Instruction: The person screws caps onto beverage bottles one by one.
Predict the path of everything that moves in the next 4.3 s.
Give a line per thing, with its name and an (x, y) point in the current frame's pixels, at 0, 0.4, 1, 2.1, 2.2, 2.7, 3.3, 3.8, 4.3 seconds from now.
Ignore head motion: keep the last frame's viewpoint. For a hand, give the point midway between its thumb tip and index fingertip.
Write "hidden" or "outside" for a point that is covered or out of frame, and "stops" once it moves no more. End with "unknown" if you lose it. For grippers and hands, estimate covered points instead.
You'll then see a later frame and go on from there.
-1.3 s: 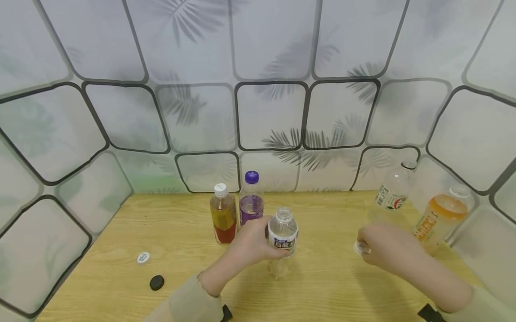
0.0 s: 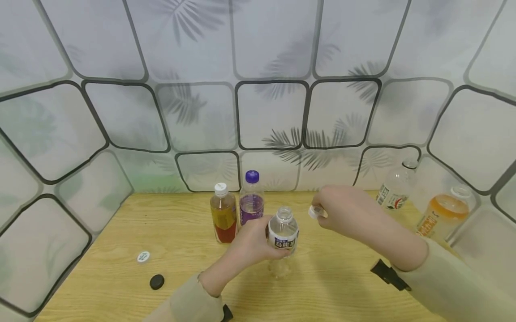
white bottle cap: (314, 212) (302, 203) (288, 204) (283, 209) stops
right hand: (321, 219) (311, 210) (296, 211) (292, 216) (292, 216) (292, 218) (287, 217) stops

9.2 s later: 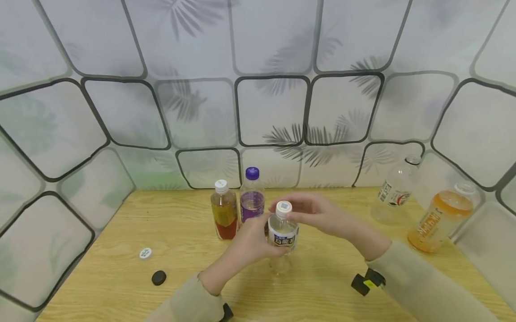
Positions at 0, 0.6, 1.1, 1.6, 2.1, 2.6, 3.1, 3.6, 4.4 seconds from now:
right hand: (278, 211) (279, 213) (279, 211) (280, 209) (284, 223) (288, 229) (286, 236) stops

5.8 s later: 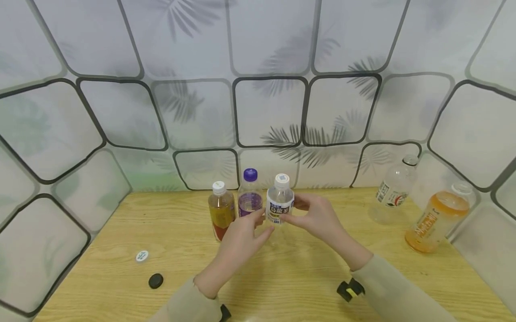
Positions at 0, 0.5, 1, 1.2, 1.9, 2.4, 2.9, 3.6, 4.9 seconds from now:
left hand: (269, 219) (270, 221) (271, 224) (271, 225) (271, 225) (271, 224) (271, 224) (268, 230) (235, 247)
right hand: (284, 207) (281, 205) (279, 206) (279, 206) (278, 205) (277, 205) (277, 208) (283, 214) (309, 237)

